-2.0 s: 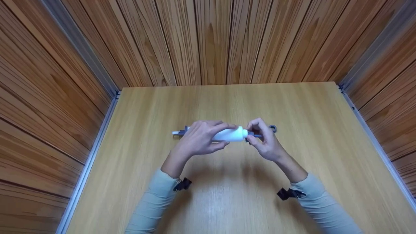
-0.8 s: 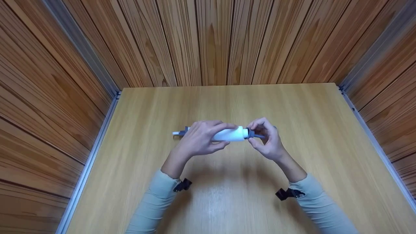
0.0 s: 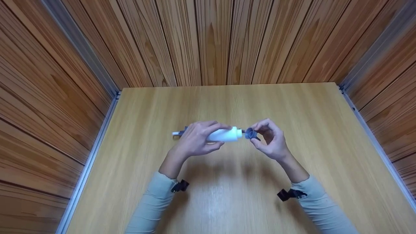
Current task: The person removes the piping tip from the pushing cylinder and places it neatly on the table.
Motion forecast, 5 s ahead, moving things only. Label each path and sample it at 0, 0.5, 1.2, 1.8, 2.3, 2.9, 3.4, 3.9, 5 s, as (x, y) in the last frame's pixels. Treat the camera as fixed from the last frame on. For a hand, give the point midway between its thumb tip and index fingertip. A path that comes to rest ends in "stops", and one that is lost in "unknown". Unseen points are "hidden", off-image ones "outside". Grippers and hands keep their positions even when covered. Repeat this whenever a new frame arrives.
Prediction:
white pushing cylinder: (216, 135) (208, 138) (201, 143) (197, 146) stops
left hand: (230, 136) (221, 139) (212, 144) (207, 147) (206, 148) (206, 148) (207, 149) (208, 151) (211, 140)

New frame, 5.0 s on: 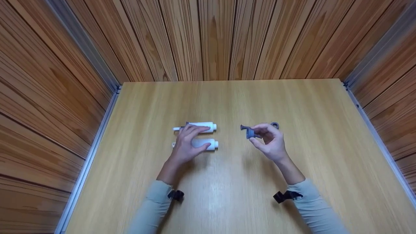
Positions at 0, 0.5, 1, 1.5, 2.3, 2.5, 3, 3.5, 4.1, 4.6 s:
gray coupler ring: (250, 133) (247, 133) (244, 132) (243, 132) (240, 133) stops
long gray piping tip: (257, 136) (254, 135) (252, 134) (250, 135) (247, 135) (247, 135) (246, 134) (242, 132) stops
left hand: (213, 136) (222, 131) (230, 131) (237, 131) stops
right hand: (255, 135) (252, 134) (249, 133) (246, 134) (243, 134) (244, 134) (245, 133) (249, 133) stops

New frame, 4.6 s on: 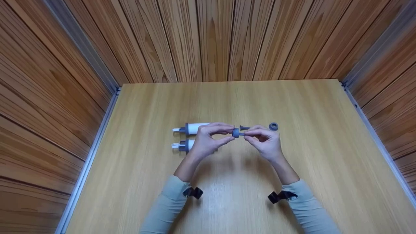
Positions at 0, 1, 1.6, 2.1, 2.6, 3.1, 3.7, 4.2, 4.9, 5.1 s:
gray coupler ring: (236, 133) (237, 134) (238, 132) (239, 133) (240, 133) (242, 131) (249, 131) (260, 130) (278, 127) (280, 129)
long gray piping tip: (241, 134) (233, 134) (233, 132) (234, 133) (235, 134) (236, 134) (238, 135) (244, 134) (256, 132) (258, 134)
left hand: (237, 133) (239, 134) (239, 132) (240, 133) (240, 134) (239, 134) (237, 135) (243, 135) (256, 134) (257, 136)
right hand: (247, 136) (244, 136) (245, 133) (243, 134) (245, 135) (247, 133) (254, 132) (266, 132) (283, 129) (285, 131)

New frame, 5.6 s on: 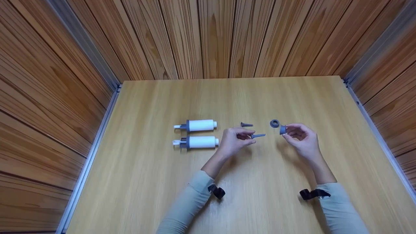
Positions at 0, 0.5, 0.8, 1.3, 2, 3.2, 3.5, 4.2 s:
gray coupler ring: (283, 130) (281, 133) (279, 135) (277, 139) stops
long gray piping tip: (257, 136) (254, 140) (253, 141) (250, 143) stops
left hand: (258, 137) (255, 141) (254, 143) (251, 143) (250, 143) (250, 139) (251, 136) (236, 135)
right hand: (288, 132) (286, 135) (285, 137) (283, 140) (281, 141) (282, 139) (285, 134) (296, 132)

